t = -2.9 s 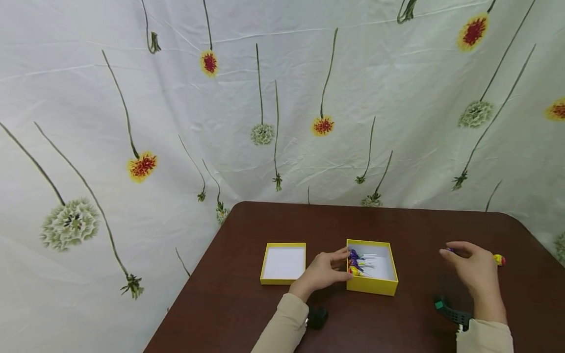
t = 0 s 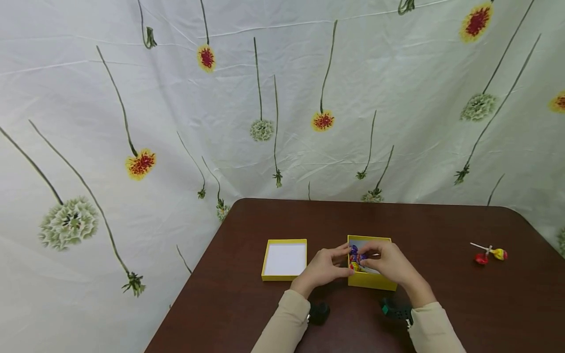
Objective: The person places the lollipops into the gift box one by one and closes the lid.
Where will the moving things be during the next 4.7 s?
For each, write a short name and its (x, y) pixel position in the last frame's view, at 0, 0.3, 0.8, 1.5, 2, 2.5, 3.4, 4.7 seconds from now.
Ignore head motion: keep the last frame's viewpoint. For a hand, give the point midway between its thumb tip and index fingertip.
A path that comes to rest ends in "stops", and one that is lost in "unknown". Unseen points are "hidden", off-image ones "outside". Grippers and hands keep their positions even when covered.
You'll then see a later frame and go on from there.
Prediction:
right hand: (347, 258) (346, 263) (346, 266) (351, 259) (393, 248) (469, 242) (473, 256) (472, 257)

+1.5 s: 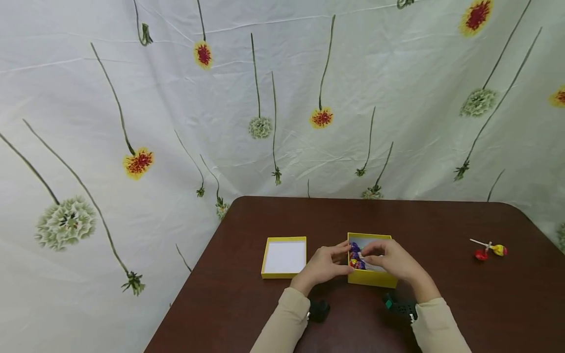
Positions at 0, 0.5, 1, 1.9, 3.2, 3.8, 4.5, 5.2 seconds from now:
red lollipop: (481, 255) (481, 255) (481, 255) (480, 254) (480, 253) (479, 252) (478, 244) (468, 237)
right hand: (350, 257) (392, 245) (468, 239) (473, 253) (471, 254) (470, 252) (467, 242) (451, 235)

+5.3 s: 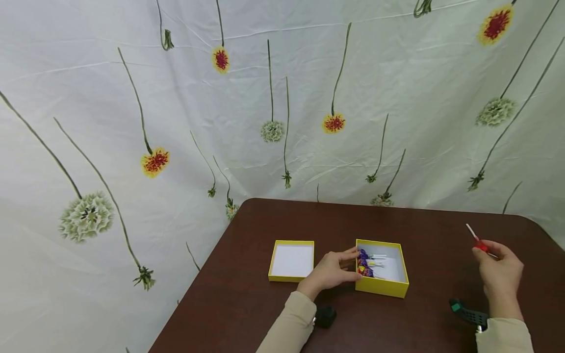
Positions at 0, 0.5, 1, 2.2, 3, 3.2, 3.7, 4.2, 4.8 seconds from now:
red lollipop: (481, 246) (472, 242) (464, 236) (390, 242) (376, 259) (375, 262) (375, 266) stops
right hand: (462, 245) (457, 240) (450, 231) (374, 241) (362, 260) (361, 262) (363, 262) (364, 259) (407, 242)

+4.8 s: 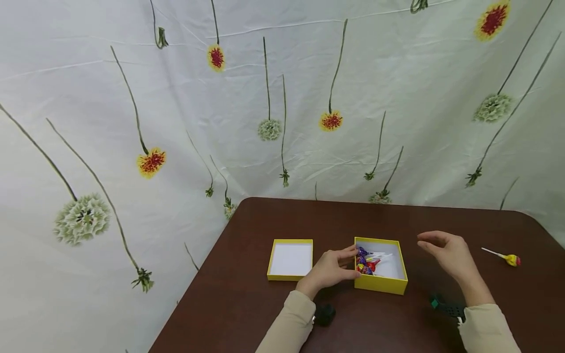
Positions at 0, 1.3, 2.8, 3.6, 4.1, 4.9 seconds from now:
yellow and red lollipop: (512, 260) (509, 259) (512, 259) (497, 245) (480, 241) (439, 232)
right hand: (406, 239) (506, 257) (507, 260) (489, 242) (466, 237) (425, 229)

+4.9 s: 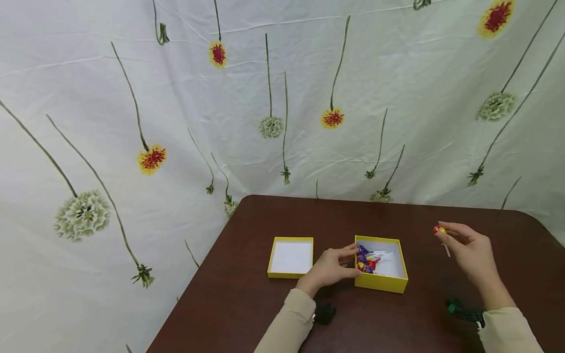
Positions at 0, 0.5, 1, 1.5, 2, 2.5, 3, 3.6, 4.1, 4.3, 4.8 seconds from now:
yellow and red lollipop: (440, 231) (410, 235) (383, 240) (373, 252) stops
left hand: (349, 260) (350, 260) (350, 259) (350, 259) (350, 259) (350, 259) (350, 260) (317, 248) (270, 254) (271, 259) (272, 259)
right hand: (426, 228) (395, 232) (368, 238) (360, 250) (357, 253) (358, 255) (359, 252) (324, 250) (298, 264) (298, 266) (298, 269)

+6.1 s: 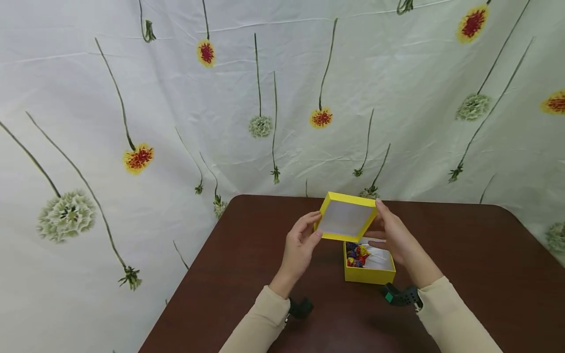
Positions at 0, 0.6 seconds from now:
yellow gift box lid: (346, 217) (369, 228)
left hand: (311, 223) (335, 227)
right hand: (358, 208) (376, 230)

